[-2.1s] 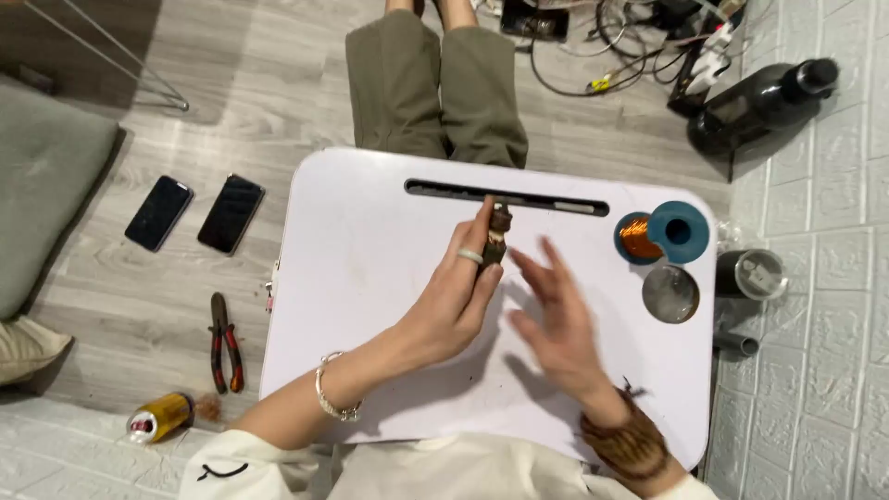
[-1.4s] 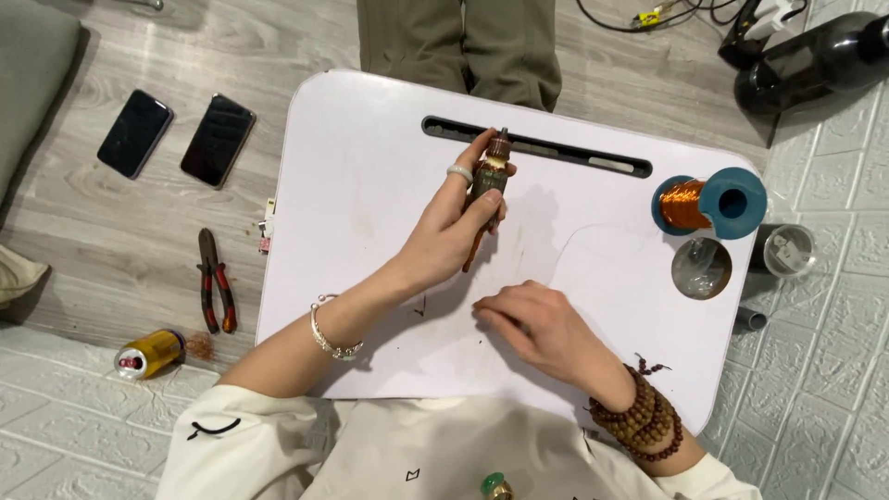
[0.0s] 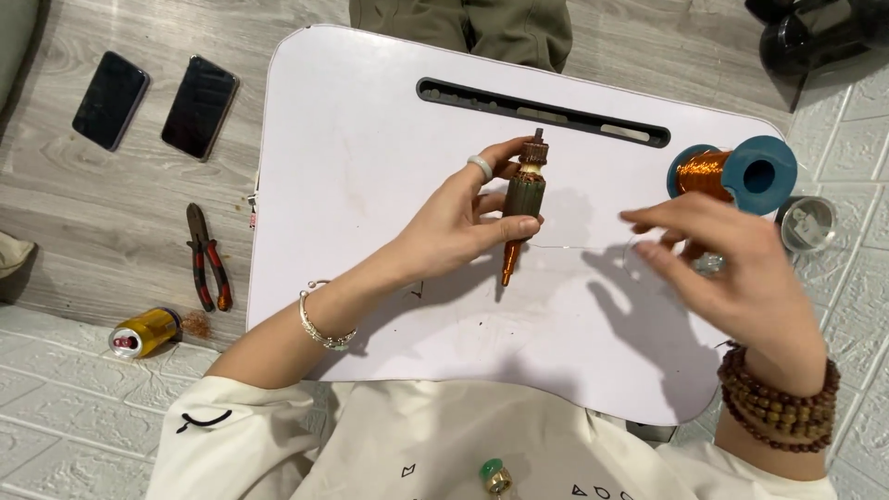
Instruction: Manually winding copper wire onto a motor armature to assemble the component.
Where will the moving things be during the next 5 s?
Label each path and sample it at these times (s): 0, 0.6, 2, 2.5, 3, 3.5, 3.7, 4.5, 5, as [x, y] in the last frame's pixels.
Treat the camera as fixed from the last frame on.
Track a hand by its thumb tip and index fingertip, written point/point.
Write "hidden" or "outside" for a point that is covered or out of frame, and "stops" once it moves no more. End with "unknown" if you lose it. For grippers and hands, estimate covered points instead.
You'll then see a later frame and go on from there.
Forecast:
motor armature: [524, 201] [524, 203] [516, 204] [521, 205] [511, 188] [512, 193] [516, 200] [531, 211] [534, 223]
thin copper wire strand: [583, 249] [615, 244] hidden hidden hidden [544, 236] [521, 246] [599, 168] [611, 160]
left hand: [533, 227]/[530, 140] [536, 242]/[526, 136] [537, 238]/[536, 129] [524, 237]/[545, 137] [512, 220]/[513, 112] [510, 217]/[516, 120] [514, 219]/[521, 118] [521, 229]/[550, 148] [526, 253]/[559, 155]
right hand: [640, 252]/[628, 220] [525, 284]/[521, 267] [537, 207]/[539, 156] [540, 217]/[538, 157] [539, 240]/[539, 181] [546, 242]/[540, 235] [538, 262]/[529, 248] [538, 234]/[540, 225] [561, 218]/[566, 211]

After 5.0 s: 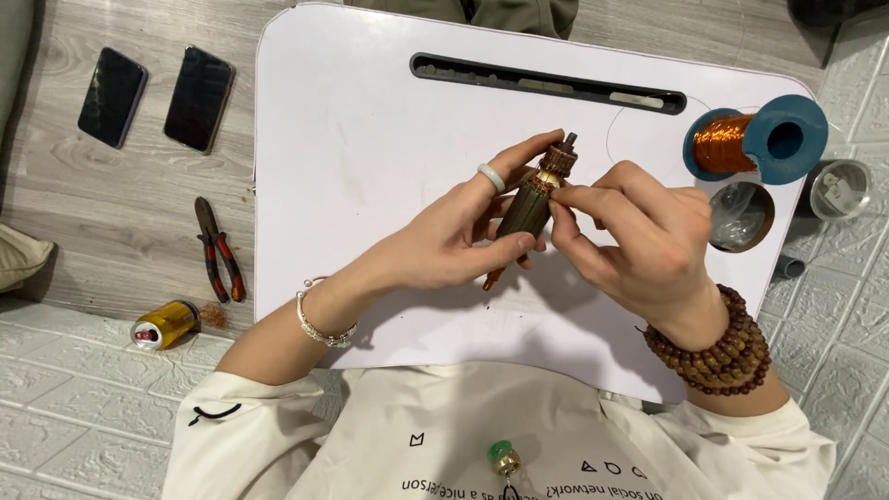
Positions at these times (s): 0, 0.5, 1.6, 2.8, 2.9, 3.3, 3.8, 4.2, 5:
motor armature: [529, 208] [519, 211] [497, 208] [501, 210] [501, 210] [504, 213] [508, 214] [501, 219] [502, 222]
thin copper wire strand: [610, 136] [648, 114] [652, 122] [594, 126] [592, 126] [585, 132] [582, 135] [581, 138] [574, 142]
left hand: [523, 240]/[553, 134] [511, 240]/[553, 150] [529, 209]/[539, 195] [521, 212]/[538, 183] [522, 211]/[536, 185] [526, 214]/[533, 185] [517, 217]/[533, 183] [519, 221]/[525, 193] [522, 225]/[527, 198]
right hand: [559, 201]/[563, 194] [565, 193]/[568, 186] [550, 208]/[558, 199] [549, 210]/[556, 184] [546, 209]/[558, 187] [549, 208]/[560, 189] [551, 209]/[561, 190] [543, 217]/[554, 199] [548, 224]/[556, 203]

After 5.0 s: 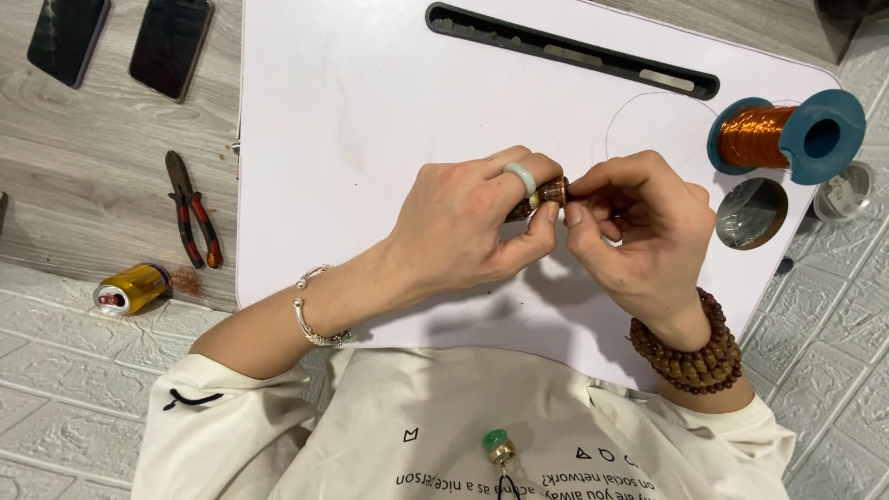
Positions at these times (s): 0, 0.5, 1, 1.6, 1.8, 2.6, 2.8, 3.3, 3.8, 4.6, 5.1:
thin copper wire strand: [611, 121] [607, 122] [609, 126] [606, 124] [610, 121] [611, 124] [607, 125] [609, 125] [617, 124] [565, 224] [550, 238]
left hand: [548, 210]/[554, 181] [543, 205]/[550, 180] [546, 204]/[554, 179] [541, 213]/[556, 177] [543, 212]/[555, 175] [540, 213]/[563, 186] [539, 216]/[561, 186] [549, 220]/[555, 202] [546, 215]/[557, 208] [555, 199]/[568, 206] [549, 170]/[570, 191]
right hand: [570, 210]/[584, 188] [566, 209]/[580, 189] [566, 209]/[581, 194] [568, 201]/[588, 190] [568, 203]/[591, 192] [572, 210]/[593, 199] [569, 214]/[593, 201] [565, 219]/[587, 209] [569, 236]/[587, 191] [581, 220]/[588, 216] [575, 234]/[579, 236]

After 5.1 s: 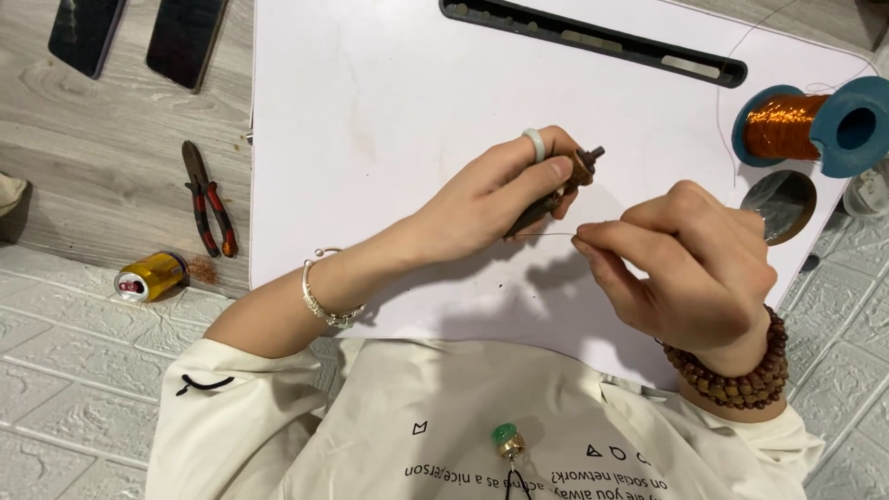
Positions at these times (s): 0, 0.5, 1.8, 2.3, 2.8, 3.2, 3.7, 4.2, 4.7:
motor armature: [543, 201] [538, 187] [548, 187] [546, 189] [547, 192] [545, 192] [531, 181] [532, 162] [529, 160]
thin copper wire strand: [563, 235] [527, 260] [537, 230] [537, 236] [527, 245] [540, 260] [582, 218] [638, 180] [653, 200]
left hand: [562, 165]/[584, 187] [553, 139]/[578, 156] [555, 149]/[587, 143] [553, 148]/[584, 142] [555, 149]/[585, 142] [554, 143]/[585, 141] [536, 129]/[567, 112] [530, 128]/[537, 82] [519, 144]/[521, 86]
right hand: [588, 231]/[592, 233] [534, 272]/[540, 270] [560, 216]/[541, 213] [559, 210]/[548, 215] [541, 233]/[546, 235] [557, 263]/[561, 256] [607, 226]/[610, 214] [528, 253]/[564, 212] [527, 217]/[532, 215]

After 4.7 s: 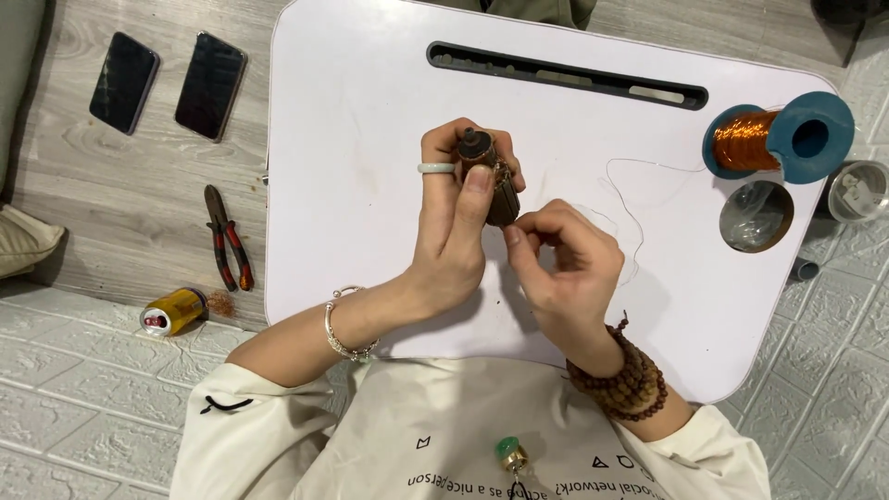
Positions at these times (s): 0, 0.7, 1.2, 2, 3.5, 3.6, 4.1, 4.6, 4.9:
motor armature: [496, 187] [485, 190] [472, 190] [478, 193] [516, 208] [511, 201] [524, 211] [530, 226] [530, 225]
thin copper wire strand: [622, 215] [634, 223] [621, 231] [603, 219] [568, 283] [565, 289] [577, 180] [604, 203] [603, 208]
left hand: [484, 174]/[483, 124] [517, 198]/[493, 146] [505, 193]/[472, 152] [498, 196]/[486, 140] [540, 214]/[543, 176] [538, 205]/[536, 169] [548, 224]/[549, 180] [534, 237]/[571, 169] [544, 229]/[571, 182]
right hand: [508, 238]/[511, 236] [500, 245]/[501, 251] [492, 276]/[497, 271] [546, 247]/[547, 230] [559, 245]/[547, 194] [553, 241]/[544, 183] [592, 175]/[597, 169] [600, 157]/[610, 151] [601, 162]/[613, 156]

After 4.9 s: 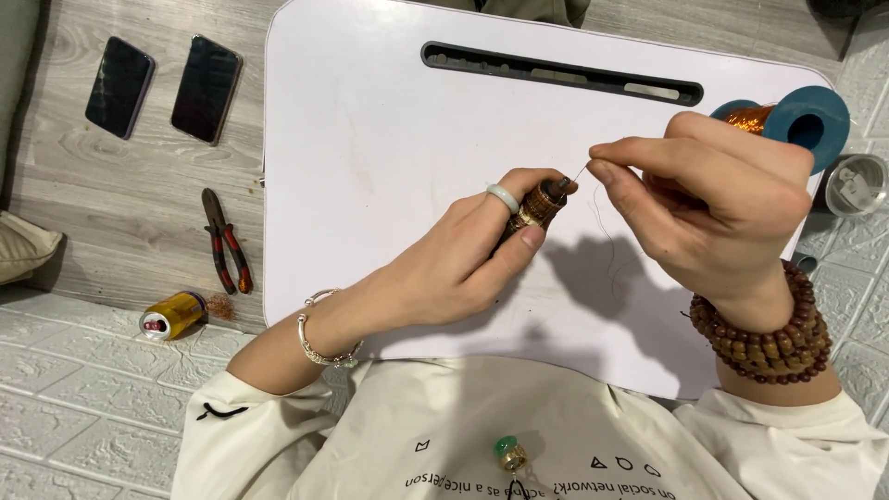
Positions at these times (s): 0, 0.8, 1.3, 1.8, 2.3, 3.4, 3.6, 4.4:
motor armature: [524, 224] [511, 223] [507, 218] [503, 213] [507, 213] [505, 219] [506, 218] [501, 213]
thin copper wire strand: [596, 206] [574, 210] [693, 229] [640, 230] [644, 231] [633, 240] stops
left hand: [537, 227]/[563, 180] [527, 226]/[547, 216] [520, 220]/[541, 206] [514, 215]/[535, 199] [519, 213]/[534, 198] [497, 188]/[532, 196] [499, 192]/[530, 199] [501, 188]/[525, 201]
right hand: [594, 160]/[605, 154] [597, 210]/[602, 203] [572, 249]/[557, 201] [563, 242]/[545, 219] [562, 246]/[538, 217] [526, 242]/[506, 217] [517, 244]/[503, 218] [504, 255]/[499, 215]

